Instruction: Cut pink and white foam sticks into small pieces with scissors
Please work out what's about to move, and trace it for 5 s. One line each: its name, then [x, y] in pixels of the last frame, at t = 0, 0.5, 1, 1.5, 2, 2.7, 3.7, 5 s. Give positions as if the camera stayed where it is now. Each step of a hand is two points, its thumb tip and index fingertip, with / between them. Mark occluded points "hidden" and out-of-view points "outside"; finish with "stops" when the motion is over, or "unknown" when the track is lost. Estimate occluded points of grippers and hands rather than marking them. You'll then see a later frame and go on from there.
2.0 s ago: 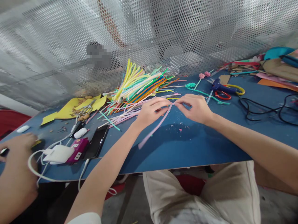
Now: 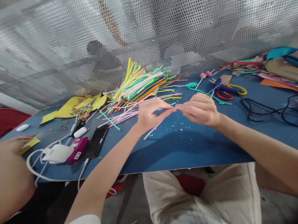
pink pipe cleaner: [155, 128] [149, 130] [168, 133] [157, 76] [159, 64] [162, 90] [158, 123] [177, 133]
left hand: [175, 112]/[173, 110] [170, 102]/[172, 99] [171, 109]/[173, 107] [172, 107]/[171, 107] [167, 103]/[166, 104] [170, 111]/[173, 107] [172, 108]/[174, 105] [170, 110]/[172, 106]
right hand: [181, 112]/[175, 111] [180, 104]/[175, 104] [179, 105]/[177, 107] [179, 107]/[176, 110] [180, 106]/[177, 108] [179, 110]/[177, 112] [180, 107]/[177, 109] [179, 106]/[178, 109]

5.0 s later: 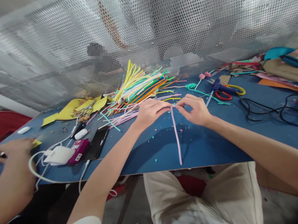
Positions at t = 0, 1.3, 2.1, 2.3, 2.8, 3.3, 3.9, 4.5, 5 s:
pink pipe cleaner: [176, 134] [164, 101] [160, 90] [159, 100] [164, 105] [153, 88] [166, 107] [171, 105] [181, 116]
thin metal rod: hidden [200, 97] hidden hidden hidden hidden [209, 90] [229, 81] [223, 83]
left hand: [170, 111]/[171, 107] [169, 106]/[168, 112] [169, 109]/[171, 106] [170, 109]/[171, 106] [171, 108]/[170, 107] [169, 113]/[174, 112] [173, 108]/[173, 106] [171, 104]/[175, 98] [175, 110]/[177, 105]
right hand: [178, 107]/[177, 110] [177, 110]/[174, 112] [178, 108]/[176, 111] [179, 108]/[176, 110] [179, 108]/[173, 107] [177, 113]/[176, 117] [180, 107]/[175, 107] [191, 88]/[185, 87] [186, 94]/[182, 93]

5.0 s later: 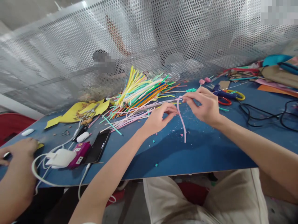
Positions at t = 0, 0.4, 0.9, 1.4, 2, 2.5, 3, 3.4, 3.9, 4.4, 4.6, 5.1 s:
pink pipe cleaner: [182, 120] [175, 127] [183, 134] [160, 96] [167, 83] [170, 102] [170, 96] [154, 97] [146, 92] [139, 90] [136, 89] [87, 121]
thin metal rod: [222, 90] [215, 93] [210, 94] [210, 95] [210, 96] [210, 95] [207, 96] hidden hidden hidden hidden hidden
left hand: [176, 115]/[178, 110] [169, 112]/[173, 110] [173, 113]/[172, 111] [170, 104]/[169, 113] [169, 113]/[173, 108] [170, 112]/[173, 110] [170, 113]/[172, 109] [154, 102]/[157, 101] [147, 102]/[148, 102] [130, 96]/[132, 87] [128, 95]/[129, 86] [89, 87]/[93, 81]
right hand: [186, 99]/[182, 99] [181, 105]/[178, 105] [179, 109]/[175, 109] [176, 111]/[172, 110] [178, 108]/[174, 108] [177, 111]/[174, 111] [178, 110]/[173, 110] [190, 97]/[183, 97] [196, 91]/[190, 93] [182, 107]/[177, 108] [179, 110]/[174, 113] [173, 120]/[175, 123]

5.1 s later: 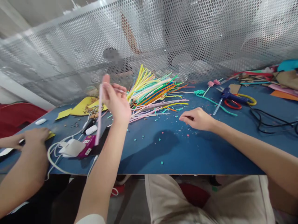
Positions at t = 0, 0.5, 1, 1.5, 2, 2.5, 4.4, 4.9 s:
pink pipe cleaner: [100, 114] [139, 92] [169, 101] [177, 114] [175, 111] [175, 112] [171, 106] [169, 103]
red and yellow scissors: [235, 101] [235, 101] [235, 101] [235, 101] [235, 101] [231, 98] hidden [227, 77]
left hand: [104, 82]/[108, 76] [126, 81]/[129, 78] [162, 99]/[164, 96] [176, 119]/[181, 116] [178, 120]/[181, 112] [178, 121]/[179, 115] [171, 112]/[174, 109] [165, 104]/[167, 98]
right hand: [181, 119]/[181, 123] [187, 112]/[189, 118] [206, 99]/[209, 101] [227, 98]/[235, 93] [244, 94]/[257, 92] [233, 98]/[236, 96] unknown

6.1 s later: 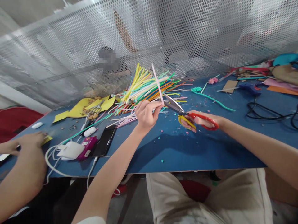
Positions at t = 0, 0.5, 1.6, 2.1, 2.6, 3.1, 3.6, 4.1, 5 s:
pink pipe cleaner: [158, 85] [172, 96] [179, 93] [177, 91] [166, 98] [167, 118] stops
red and yellow scissors: [185, 115] [185, 116] [185, 116] [184, 116] [182, 116] [192, 97] [197, 99] [203, 99] [203, 99]
small pink pipe cleaner coil: hidden hidden hidden hidden hidden [172, 108] [178, 112] stops
left hand: [161, 106]/[159, 104] [167, 110]/[166, 109] [168, 112]/[170, 112] [168, 112]/[169, 112] [168, 113]/[170, 112] [169, 112]/[170, 110] [173, 115]/[177, 114] stops
right hand: [200, 121]/[191, 127] [196, 125]/[186, 128] [194, 128]/[188, 126] [183, 128]/[187, 126] [181, 126]/[187, 125] [190, 105]/[195, 103] [192, 104]/[191, 105] [179, 115]/[177, 115] [180, 114]/[178, 115]

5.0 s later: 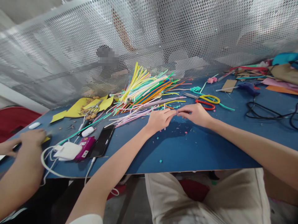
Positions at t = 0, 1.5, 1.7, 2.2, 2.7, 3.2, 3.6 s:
right hand: [179, 114]/[176, 115] [180, 116]/[179, 118] [179, 116]/[178, 117] [181, 116]/[179, 116] [180, 119]/[180, 121] [179, 120]/[179, 121] [178, 117]/[179, 116]

